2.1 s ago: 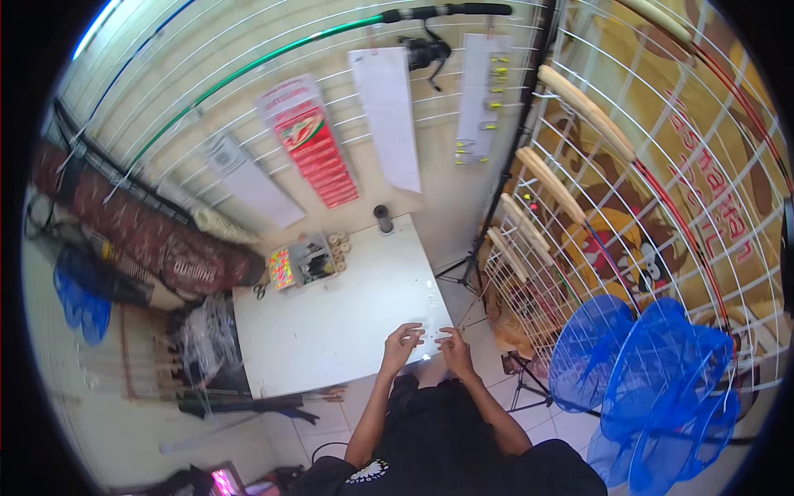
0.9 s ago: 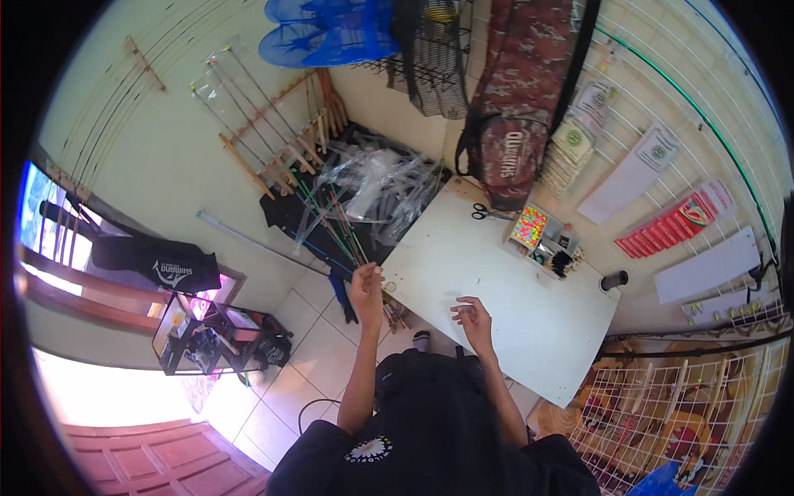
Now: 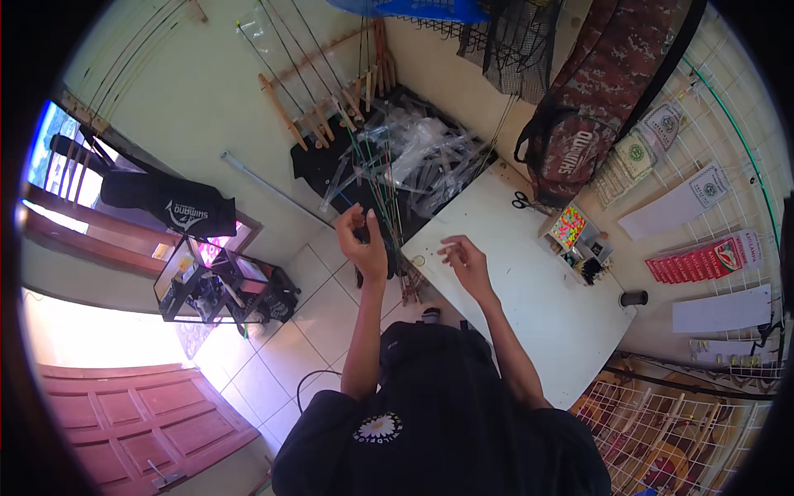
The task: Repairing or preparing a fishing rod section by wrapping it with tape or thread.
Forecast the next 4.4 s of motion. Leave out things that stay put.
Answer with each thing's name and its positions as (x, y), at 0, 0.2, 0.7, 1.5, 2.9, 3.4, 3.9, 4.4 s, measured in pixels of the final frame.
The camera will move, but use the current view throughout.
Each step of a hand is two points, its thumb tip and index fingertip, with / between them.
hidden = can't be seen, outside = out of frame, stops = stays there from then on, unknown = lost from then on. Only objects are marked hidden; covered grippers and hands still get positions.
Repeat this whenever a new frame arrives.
left hand: (372, 215)/(359, 209) (360, 217)/(334, 212) (376, 227)/(370, 216) (385, 229)/(377, 220) (387, 221)/(383, 216) (387, 220)/(384, 213) stops
right hand: (449, 251)/(444, 243) (441, 247)/(435, 237) (443, 259)/(437, 250) (395, 233)/(397, 224) (405, 232)/(403, 223) (399, 231)/(398, 224) (400, 229)/(400, 228) (406, 230)/(408, 228)

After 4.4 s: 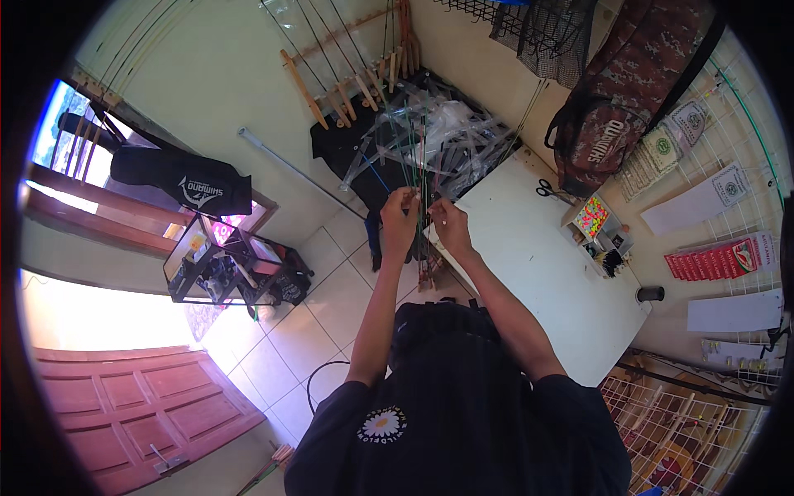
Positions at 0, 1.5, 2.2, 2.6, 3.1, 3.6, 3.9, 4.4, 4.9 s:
red fishing rod with wooden handle: (426, 217) (574, 331) (600, 364) (607, 303) (597, 263) (671, 238) (696, 184) (695, 185) (675, 203)
left hand: (417, 196)/(414, 190) (489, 348)/(485, 348) (535, 327)/(538, 322) (530, 248)/(534, 244) (519, 198)/(521, 193) (588, 232)/(591, 224) (623, 247)/(625, 239) (618, 261)/(619, 252) (622, 264)/(624, 250)
right hand: (432, 210)/(434, 209) (710, 347)/(706, 333) (696, 472)/(703, 463) (696, 420)/(699, 414) (693, 368)/(694, 365) unknown

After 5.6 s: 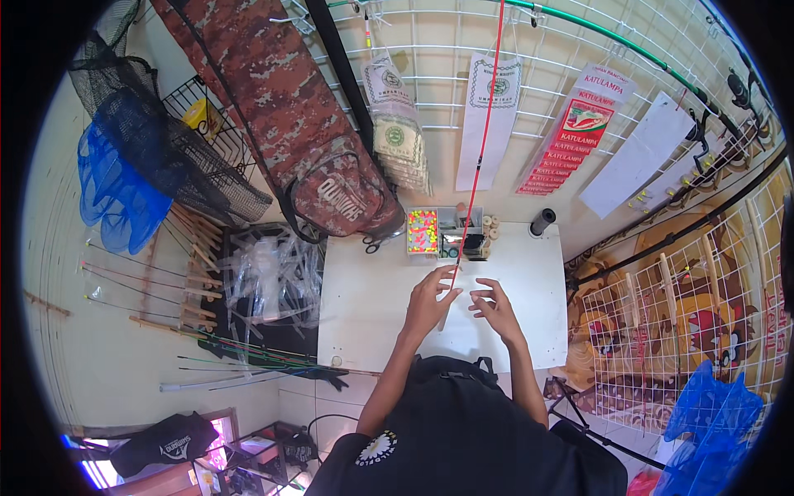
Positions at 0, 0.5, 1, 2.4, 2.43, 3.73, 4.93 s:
small wooden spool of line: hidden hidden hidden (489, 225) (490, 225) (457, 297) (459, 310)
left hand: (461, 292)/(454, 268) (446, 314)/(436, 287) (451, 327)/(440, 300) (455, 320)/(453, 310) (456, 320)/(453, 309) (460, 311)/(454, 291) (458, 320)/(459, 300)
right hand: (474, 299)/(477, 282) (467, 318)/(470, 302) (482, 297)/(486, 284) (487, 235)/(487, 222) (488, 234)/(488, 221) (479, 299)/(478, 290) (468, 313)/(471, 299)

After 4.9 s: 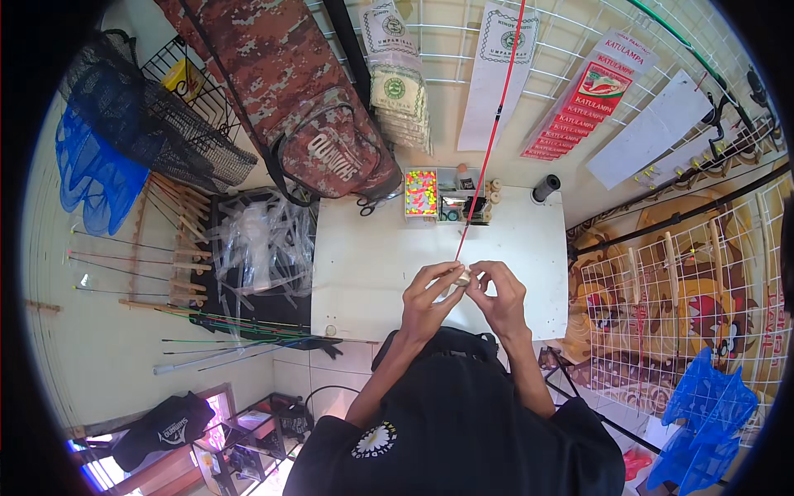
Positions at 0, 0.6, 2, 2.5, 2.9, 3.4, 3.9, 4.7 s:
small wooden spool of line: (462, 278) (463, 292) (422, 267) (431, 273) (447, 280) (447, 281) (428, 281) (400, 267)
black rubber band: hidden (473, 290) (493, 282) (476, 260) stops
left hand: (460, 288)/(462, 267) (461, 305)/(462, 278) (422, 278)/(420, 262) (438, 289)/(428, 265) (449, 293)/(445, 273) (450, 295)/(446, 272) (434, 293)/(430, 272) (401, 278)/(401, 261)
right hand: (471, 281)/(474, 267) (476, 289)/(477, 287) (498, 280)/(494, 280) (472, 286)/(472, 274) (461, 287)/(465, 276) (461, 285)/(466, 267) (470, 289)/(464, 280) (536, 255)/(530, 256)

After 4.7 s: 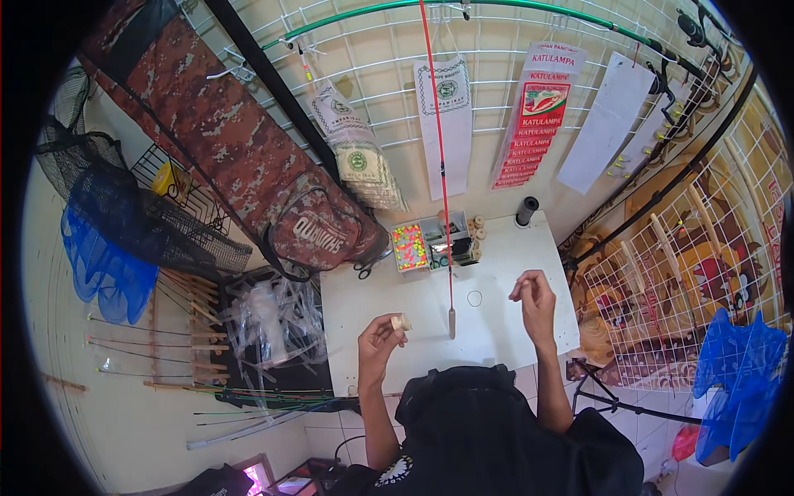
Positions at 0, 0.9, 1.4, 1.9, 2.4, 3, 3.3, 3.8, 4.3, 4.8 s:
small wooden spool of line: (401, 322) (325, 340) (404, 355) hidden hidden hidden hidden hidden hidden hidden
left hand: (403, 332)/(400, 316) (322, 341)/(324, 334) (412, 358)/(402, 349) (417, 334)/(414, 328) (458, 342)/(454, 329) (445, 343)/(444, 342) (430, 345)/(430, 347) (429, 340)/(426, 334) (462, 318)/(463, 304) (464, 332)/(466, 322)
right hand: (524, 282)/(519, 284) (608, 275)/(608, 270) (530, 289)/(529, 284) (461, 333)/(460, 327) (462, 337)/(460, 331) (482, 304)/(478, 304) (511, 283)/(506, 285) (500, 289)/(497, 291) (467, 319)/(466, 315) (459, 332)/(463, 329)

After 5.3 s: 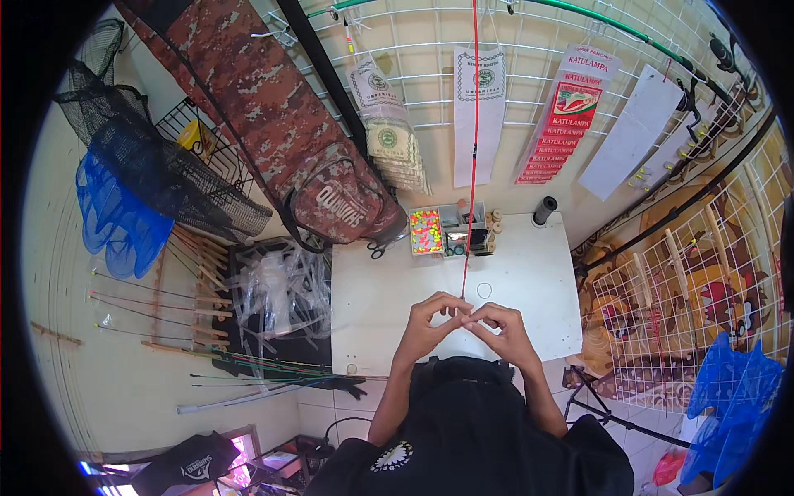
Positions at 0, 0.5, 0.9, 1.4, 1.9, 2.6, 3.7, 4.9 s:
small wooden spool of line: hidden hidden hidden hidden hidden hidden (409, 334) (416, 316)
left hand: (467, 322)/(468, 309) (462, 309)/(459, 303) (457, 299)/(454, 295) (455, 262)/(455, 243) (465, 266)/(466, 251) (469, 267)/(469, 255) (418, 342)/(412, 328) (421, 333)/(416, 305)
right hand: (468, 325)/(468, 321) (467, 311)/(467, 306) (465, 304)/(468, 299) (474, 270)/(478, 269) (471, 269)/(474, 269) (474, 265)/(479, 266) (492, 303)/(493, 305) (501, 294)/(497, 299)

